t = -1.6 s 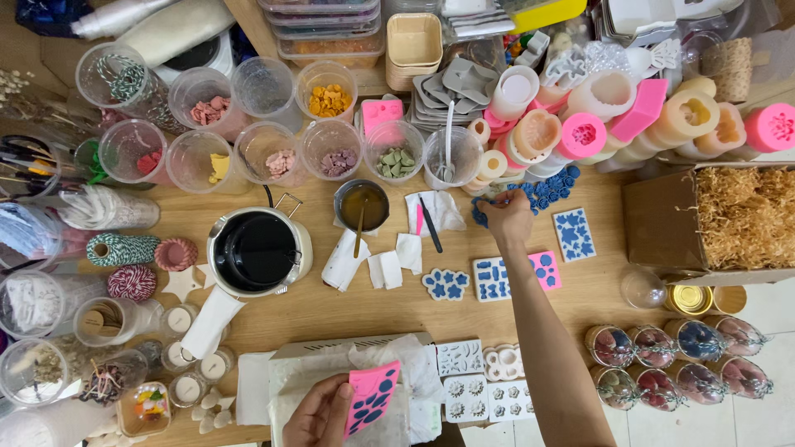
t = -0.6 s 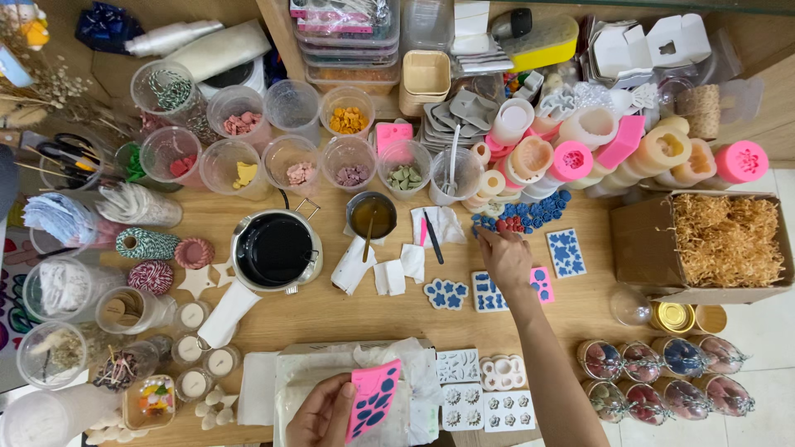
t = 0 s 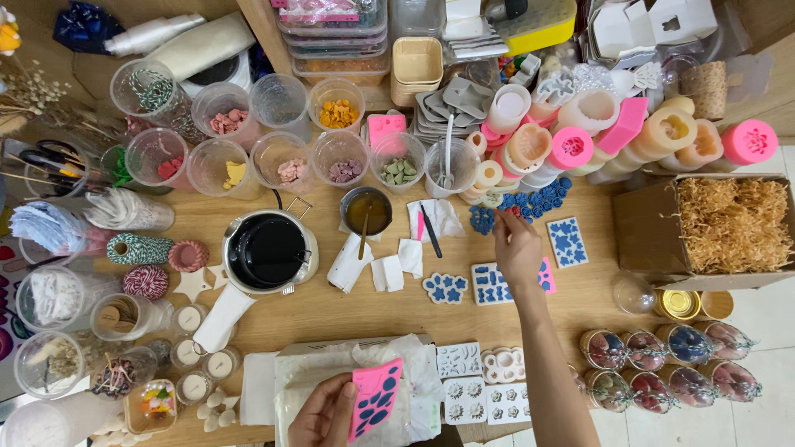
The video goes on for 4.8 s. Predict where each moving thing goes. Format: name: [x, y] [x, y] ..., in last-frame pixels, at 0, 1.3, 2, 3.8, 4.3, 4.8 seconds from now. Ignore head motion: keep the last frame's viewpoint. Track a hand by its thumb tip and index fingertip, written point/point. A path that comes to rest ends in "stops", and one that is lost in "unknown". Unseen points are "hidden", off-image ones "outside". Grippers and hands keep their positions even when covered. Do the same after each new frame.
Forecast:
pink silicone leaf mold: [374, 396] outside outside hidden hidden [402, 384]
blue wax leaf: hidden outside hidden [547, 222] [539, 224] [539, 225]
left hand: [350, 390]/[356, 379] outside outside unknown
right hand: [498, 218]/[496, 211] outside outside [555, 221]/[553, 217] [549, 221]/[547, 219] [551, 224]/[548, 220]

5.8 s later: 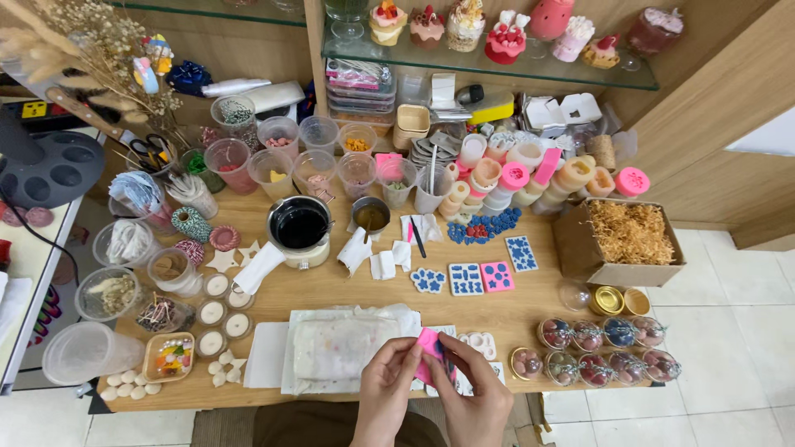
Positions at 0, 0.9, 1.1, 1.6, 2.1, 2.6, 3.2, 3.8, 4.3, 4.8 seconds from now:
pink silicone leaf mold: [431, 356] [409, 346] [400, 342] [380, 354] [381, 353] [387, 325] [399, 323] [400, 337] [405, 328] [412, 326]
blue wax leaf: [440, 348] [491, 310] [482, 292] [465, 250] [463, 251] hidden hidden hidden hidden hidden
blue wax leaf: hidden hidden hidden hidden hidden hidden [406, 316] [415, 326] [417, 320] [429, 316]
large blue wax leaf: hidden [427, 345] [418, 339] [398, 349] [399, 348] [404, 321] hidden hidden hidden hidden
left hand: [418, 352]/[422, 345] [385, 339]/[392, 337] [377, 335]/[382, 333] [359, 348]/[360, 345] [360, 347]/[361, 344] [364, 322]/[369, 320] [374, 322]/[382, 321] [383, 333]/[390, 331] [385, 328]/[392, 326] [386, 325]/[392, 325]
right hand: [432, 361]/[447, 338] [503, 313]/[501, 304] [496, 298]/[493, 289] [471, 250]/[473, 250] [467, 250]/[470, 252] [472, 235]/[473, 236] [405, 329]/[419, 309] [415, 341]/[425, 324] [416, 334]/[428, 317] [438, 326]/[444, 316]

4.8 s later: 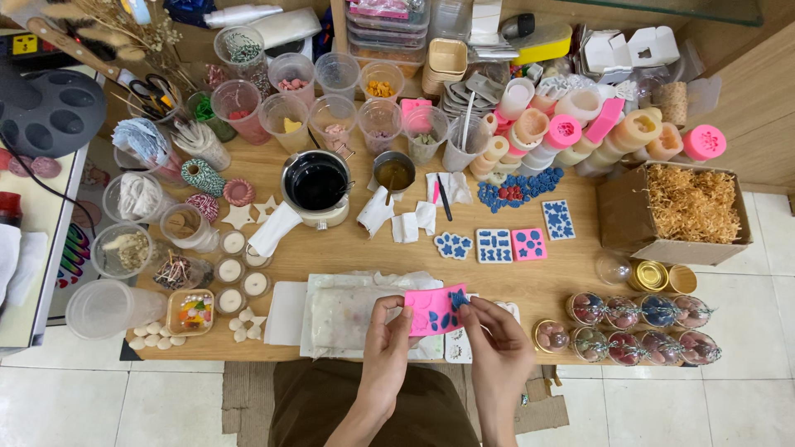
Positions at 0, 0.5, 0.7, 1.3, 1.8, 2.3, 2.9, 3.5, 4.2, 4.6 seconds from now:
pink silicone leaf mold: [436, 310] [411, 312] [409, 310] [410, 304] [409, 301] [422, 299] [433, 347] [437, 356] [428, 333] [413, 317]
blue wax leaf: [456, 300] [521, 243] [521, 222] [502, 215] [501, 216] hidden hidden hidden hidden hidden
small blue wax leaf: hidden hidden hidden hidden hidden hidden hidden [462, 338] [496, 314] [503, 261]
large blue wax leaf: hidden [432, 301] [430, 302] [431, 295] [431, 291] [439, 282] [457, 336] [454, 329] [451, 322] [434, 308]
left hand: [407, 309]/[414, 307] [384, 313]/[386, 308] [382, 312]/[382, 306] [384, 305]/[384, 301] [384, 300]/[387, 299] [408, 289]/[418, 286] [427, 332]/[435, 329] [433, 338]/[441, 336] [414, 319]/[422, 323] [401, 305]/[408, 306]
right hand: [466, 313]/[473, 300] [529, 253]/[529, 246] [528, 222]/[527, 221] [507, 214]/[507, 216] [511, 216]/[508, 215] [479, 290]/[480, 278] [447, 346]/[460, 323] [463, 355]/[480, 328] [507, 323]/[509, 303] [530, 265]/[535, 255]

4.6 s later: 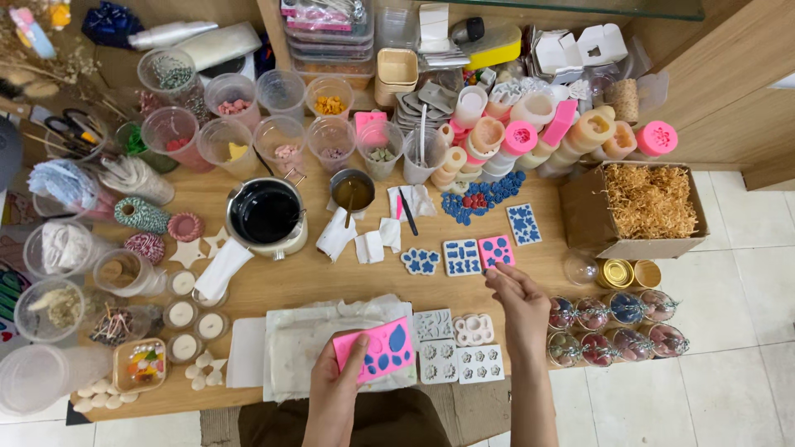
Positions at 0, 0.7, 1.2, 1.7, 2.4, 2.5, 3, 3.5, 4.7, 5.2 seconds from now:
pink silicone leaf mold: [375, 350] [363, 345] [361, 345] [362, 342] [371, 326] [374, 322] [383, 362] [395, 382] [361, 348] [361, 351]
small blue wax leaf: [467, 275] [474, 212] [471, 216] [472, 214] hidden hidden hidden hidden hidden hidden
large blue wax leaf: [397, 338] [384, 334] [381, 334] [383, 330] [390, 312] [393, 305] [408, 346] [424, 363] [483, 221] [477, 220]
left hand: [361, 340]/[370, 338] [351, 336]/[355, 333] [348, 336]/[354, 334] [350, 331]/[356, 330] [359, 315]/[365, 319] [361, 313]/[369, 317] [373, 348]/[382, 348] [384, 368]/[392, 375] [348, 343]/[348, 344] [348, 343]/[349, 344]
right hand: [494, 279]/[498, 266] [473, 214]/[480, 212] [473, 215]/[482, 213] [483, 206]/[481, 213] [477, 234]/[472, 228] [434, 292]/[436, 277] [394, 368]/[416, 330] [426, 381]/[437, 357] [487, 219]/[491, 216] [487, 220]/[490, 215]

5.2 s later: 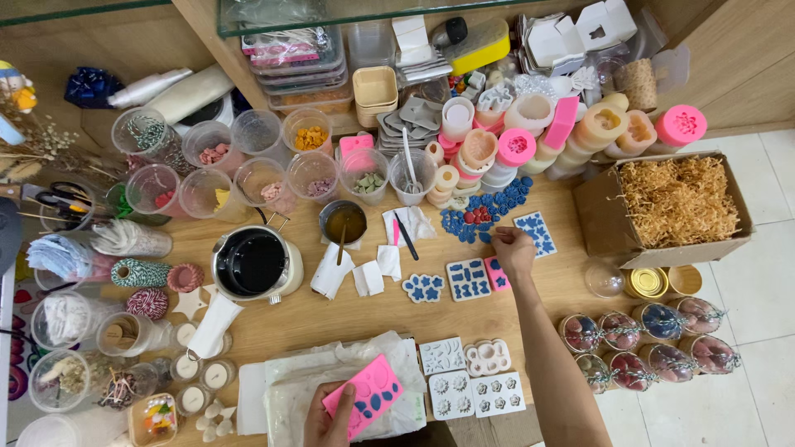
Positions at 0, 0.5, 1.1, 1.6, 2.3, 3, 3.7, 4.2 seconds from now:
pink silicone leaf mold: [364, 396] [362, 397] [370, 402] [368, 446] outside [397, 436] [387, 389] [381, 375]
blue wax leaf: hidden hidden hidden hidden outside [429, 444] [500, 306] [495, 237]
left hand: [349, 390]/[351, 388] [348, 390]/[352, 389] [347, 398]/[355, 392] outside/[367, 422] outside/[389, 443] outside/[388, 430] [363, 405]/[370, 390] [360, 387]/[361, 376]
right hand: [496, 237]/[499, 230] [496, 239]/[499, 232] [402, 423]/[413, 400] outside outside outside/[445, 429] [513, 312]/[514, 298] [501, 233]/[505, 230]

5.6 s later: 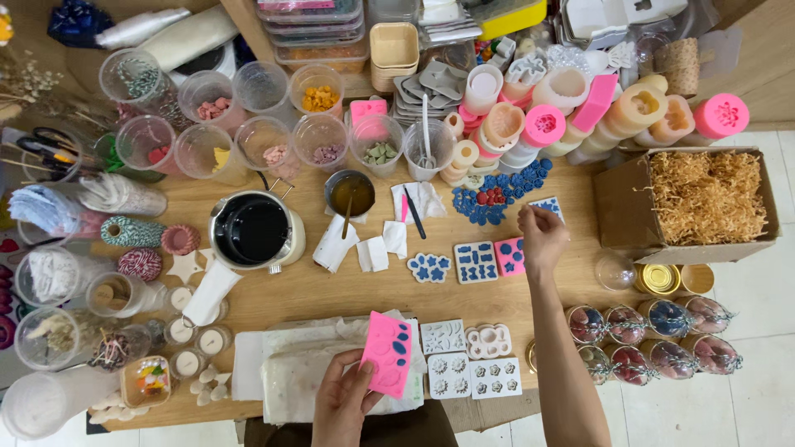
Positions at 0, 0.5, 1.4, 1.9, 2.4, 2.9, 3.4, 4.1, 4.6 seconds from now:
pink silicone leaf mold: [386, 354] [395, 375] [414, 439] [420, 424] [401, 389] [393, 363] [399, 363] [397, 361] [392, 350]
small blue wax leaf: hidden [415, 378] outside [456, 419] [497, 339] [518, 216] [512, 213] [514, 214] hidden
left hand: [368, 365]/[370, 356] [379, 389]/[383, 371] outside/[397, 436] [398, 446]/[402, 425] [381, 406]/[380, 387] [371, 378]/[366, 364] [377, 376]/[375, 365] [376, 374]/[373, 361] [380, 368]/[377, 356]
right hand: [526, 207]/[528, 207] [410, 414]/[430, 393] outside/[452, 441] [466, 440]/[469, 416] [511, 350]/[512, 332] [524, 215]/[527, 212] [515, 210]/[520, 208] [521, 210]/[520, 210] [519, 216]/[519, 213]

